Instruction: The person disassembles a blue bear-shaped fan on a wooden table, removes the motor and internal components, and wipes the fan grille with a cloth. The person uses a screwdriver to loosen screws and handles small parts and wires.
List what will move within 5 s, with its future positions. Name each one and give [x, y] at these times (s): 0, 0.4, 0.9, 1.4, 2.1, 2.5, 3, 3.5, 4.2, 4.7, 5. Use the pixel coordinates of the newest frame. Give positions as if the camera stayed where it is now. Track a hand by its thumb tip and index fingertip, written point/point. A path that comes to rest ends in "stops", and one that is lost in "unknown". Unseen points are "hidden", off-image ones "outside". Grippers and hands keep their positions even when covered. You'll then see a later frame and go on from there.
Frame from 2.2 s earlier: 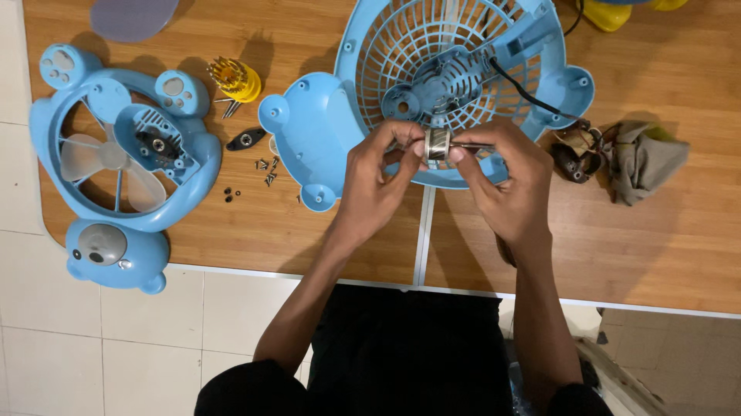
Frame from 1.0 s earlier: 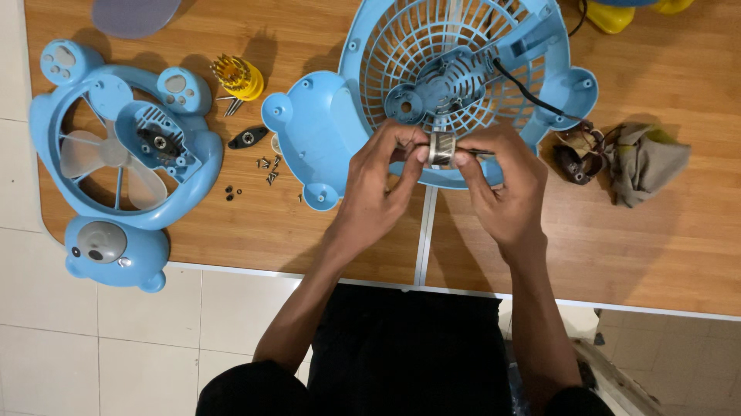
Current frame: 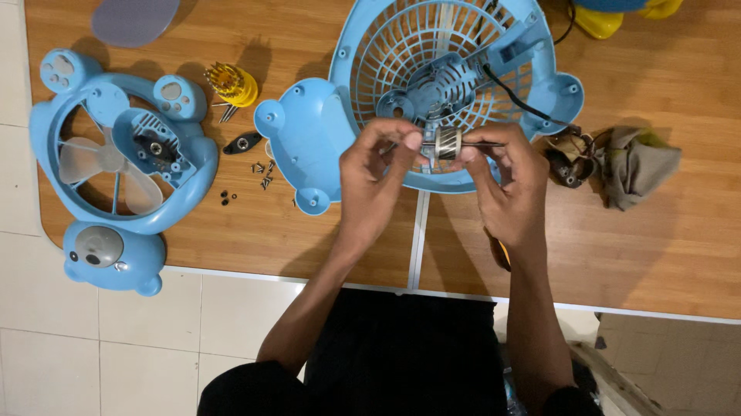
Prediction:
metal motor rotor with shaft: [448, 143] [453, 141] [440, 153] [428, 137] [417, 141] [422, 146] [450, 152] [554, 177] [563, 200] stops
left hand: [415, 140]/[417, 133] [432, 150]/[439, 117] [442, 175]/[440, 124] [421, 158]/[420, 115] [413, 162]/[410, 122] [424, 164]/[420, 124] [454, 172]/[446, 137] [551, 197]/[560, 160] [553, 187]/[558, 170] [562, 185]/[569, 169] [555, 180]/[568, 164]
right hand: [462, 149]/[468, 139] [468, 146]/[472, 138] [457, 150]/[457, 148] [453, 123]/[448, 130] [450, 122]/[443, 139] [463, 120]/[452, 143] [502, 132]/[501, 160] [609, 175]/[595, 172] [600, 185]/[590, 192] [597, 185]/[601, 181] [591, 185]/[604, 175]

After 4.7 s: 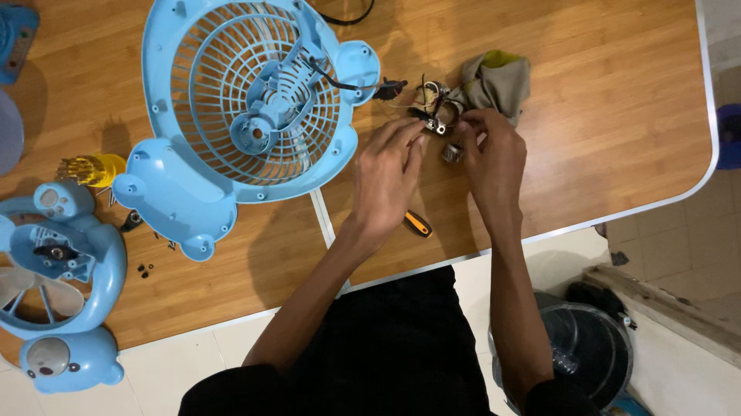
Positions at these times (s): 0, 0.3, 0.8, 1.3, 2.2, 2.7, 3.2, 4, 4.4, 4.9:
black motor stator with coil and wires: [439, 109] [439, 109] [425, 112] [432, 114] [417, 119] [343, 117] [282, 119] [295, 136] [294, 143] [303, 159]
blue bear-shaped rear fan grille housing: [259, 103] [259, 103] [259, 103] [259, 103] [259, 103] [246, 111] [233, 116] [237, 122] [232, 120] [265, 115]
left hand: [419, 141]/[419, 124] [407, 140]/[411, 121] [396, 146]/[402, 128] [376, 145]/[384, 120] [364, 111]/[362, 95] [284, 120]/[274, 101] [226, 137]/[214, 126] [247, 140]/[244, 136] [221, 164]/[174, 139] [203, 149]/[186, 98]
right hand: [464, 124]/[467, 118] [459, 126]/[466, 111] [414, 139]/[434, 79] [412, 139]/[438, 89] [395, 145]/[427, 87] [322, 152]/[337, 82] [268, 151]/[261, 84] [276, 166]/[282, 117] [268, 169]/[283, 136] [277, 188]/[294, 146]

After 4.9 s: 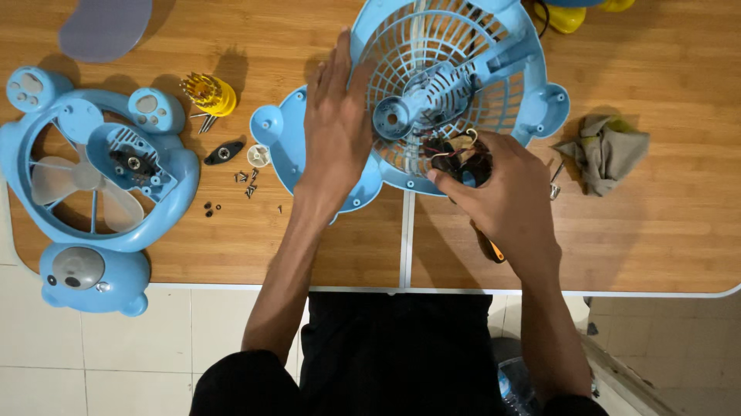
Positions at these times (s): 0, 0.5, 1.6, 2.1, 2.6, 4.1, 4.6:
black motor stator with coil and wires: [465, 158] [495, 141] [491, 132] [497, 127] [511, 125] stops
blue bear-shaped rear fan grille housing: [431, 99] [440, 138] [437, 129] [437, 128] [434, 130] [448, 135] [445, 133]
left hand: [349, 104]/[369, 51] [366, 122]/[397, 86] [434, 132]/[442, 103] [443, 134]/[432, 89] [357, 119]/[371, 48] [446, 148]/[458, 112] [435, 134]/[445, 99]
right hand: [430, 175]/[462, 142] [457, 157]/[496, 119] [455, 152]/[494, 111] [458, 144]/[503, 103] [472, 143]/[524, 98] [476, 145]/[524, 107] [471, 145]/[525, 104]

